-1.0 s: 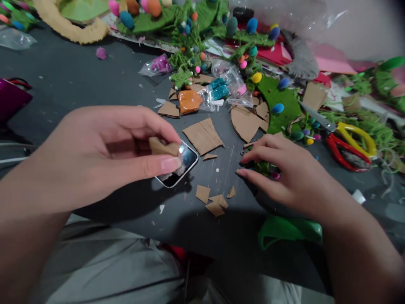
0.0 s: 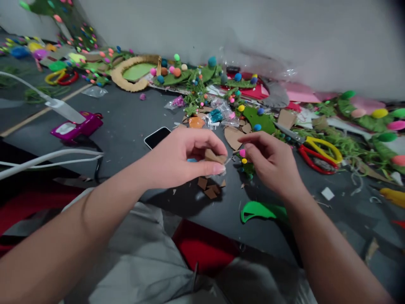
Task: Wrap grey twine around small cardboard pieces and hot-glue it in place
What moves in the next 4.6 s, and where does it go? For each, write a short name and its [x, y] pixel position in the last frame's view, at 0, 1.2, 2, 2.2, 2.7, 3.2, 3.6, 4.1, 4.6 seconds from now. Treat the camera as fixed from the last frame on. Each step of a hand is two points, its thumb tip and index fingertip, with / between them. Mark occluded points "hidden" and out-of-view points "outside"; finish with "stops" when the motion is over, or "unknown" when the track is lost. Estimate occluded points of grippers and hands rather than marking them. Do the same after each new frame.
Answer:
small cardboard piece wrapped with grey twine: [216, 160] [210, 150] [212, 155] [213, 153] [212, 156] [210, 154] [214, 161] [214, 164] [217, 165]
left hand: [224, 170]/[223, 160] [219, 156]/[216, 145] [220, 155]/[216, 146] [216, 152]/[219, 144] [214, 156]/[218, 145] [211, 153]/[215, 144] [217, 164]/[222, 155] [220, 167]/[224, 161] [218, 169]/[219, 162]
right hand: [244, 147]/[239, 144] [229, 162]/[226, 152] [222, 166]/[214, 158] [224, 163]/[220, 155] [221, 167]/[218, 158] [221, 168]/[215, 156] [221, 161]/[222, 169] [215, 161]/[224, 169] [222, 159]/[222, 167]

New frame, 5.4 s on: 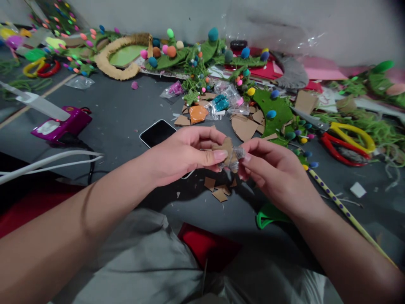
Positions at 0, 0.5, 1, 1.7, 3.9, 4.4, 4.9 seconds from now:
small cardboard piece wrapped with grey twine: [228, 155] [227, 158] [226, 161] [228, 160] hidden [221, 128] [222, 129]
yellow hot glue gun: hidden hidden hidden hidden outside [291, 143] [288, 145]
left hand: [231, 157]/[226, 148] [229, 160]/[236, 142] [223, 165]/[231, 158] [226, 155]/[216, 171] unknown
right hand: [238, 155]/[238, 159] [237, 159]/[237, 160] [235, 168]/[234, 166] [245, 177]/[242, 173] outside [266, 157]/[261, 151] [264, 158]/[260, 155]

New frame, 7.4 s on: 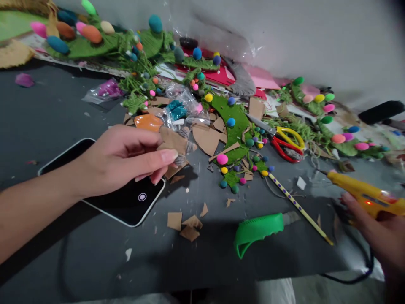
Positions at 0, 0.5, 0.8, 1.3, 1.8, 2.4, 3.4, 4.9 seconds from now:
small cardboard piece wrapped with grey twine: [173, 146] [179, 151] [181, 154] [182, 157] [185, 160] [186, 161] [187, 162] [180, 153]
left hand: [174, 157]/[154, 178] [180, 162]/[155, 182] [181, 167]/[158, 185] [183, 170]/[163, 187] [184, 175]/[163, 191] [185, 176]/[161, 193] [188, 177]/[161, 192] [180, 167]/[151, 187]

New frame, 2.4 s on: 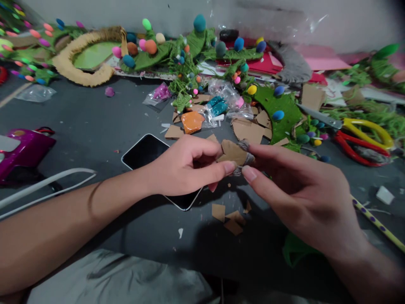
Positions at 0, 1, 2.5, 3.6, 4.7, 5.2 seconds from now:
small cardboard piece wrapped with grey twine: [235, 155] [236, 155] [231, 146] [237, 156] stops
left hand: [235, 169]/[212, 183] [237, 170]/[211, 182] [230, 160]/[204, 176] [235, 173]/[212, 186] [235, 174]/[210, 188] [235, 173]/[213, 187]
right hand: [245, 171]/[242, 150] [245, 170]/[243, 151] [284, 151]/[280, 176] [241, 165]/[247, 167] [241, 166]/[250, 172] [234, 173]/[247, 175]

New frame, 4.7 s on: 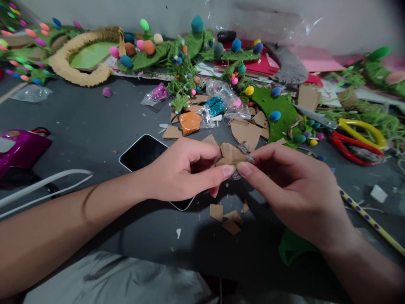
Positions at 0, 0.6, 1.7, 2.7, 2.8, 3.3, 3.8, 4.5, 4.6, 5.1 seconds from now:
small cardboard piece wrapped with grey twine: [234, 157] [233, 157] [231, 150] [226, 141] [225, 140] [229, 148] [237, 156] [241, 166] [242, 165] [242, 162]
left hand: [233, 174]/[207, 188] [232, 173]/[210, 187] [230, 166]/[198, 179] [231, 151]/[219, 173] [230, 148]/[222, 170] [234, 155]/[225, 177] [236, 146]/[224, 186] [241, 185]/[233, 165] [240, 181]/[230, 165] [243, 174]/[233, 171]
right hand: [238, 166]/[247, 172] [232, 173]/[244, 174] [287, 144]/[289, 176] [274, 148]/[287, 179] [264, 154]/[274, 175] [242, 183]/[247, 129] [241, 182]/[250, 138] [248, 186]/[258, 135] [251, 185]/[255, 132] [275, 179]/[267, 167]

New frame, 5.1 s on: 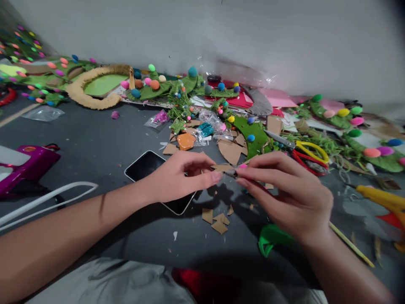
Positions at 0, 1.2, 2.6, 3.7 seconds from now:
small cardboard piece wrapped with grey twine: [225, 171] [220, 179] [222, 184] [224, 185]
left hand: [225, 179]/[220, 179] [227, 187]/[217, 194] [216, 192]/[221, 190] [222, 187]/[227, 189]
right hand: [246, 182]/[237, 172] [228, 184]/[226, 178] [228, 189]/[227, 188] [229, 189]/[225, 187]

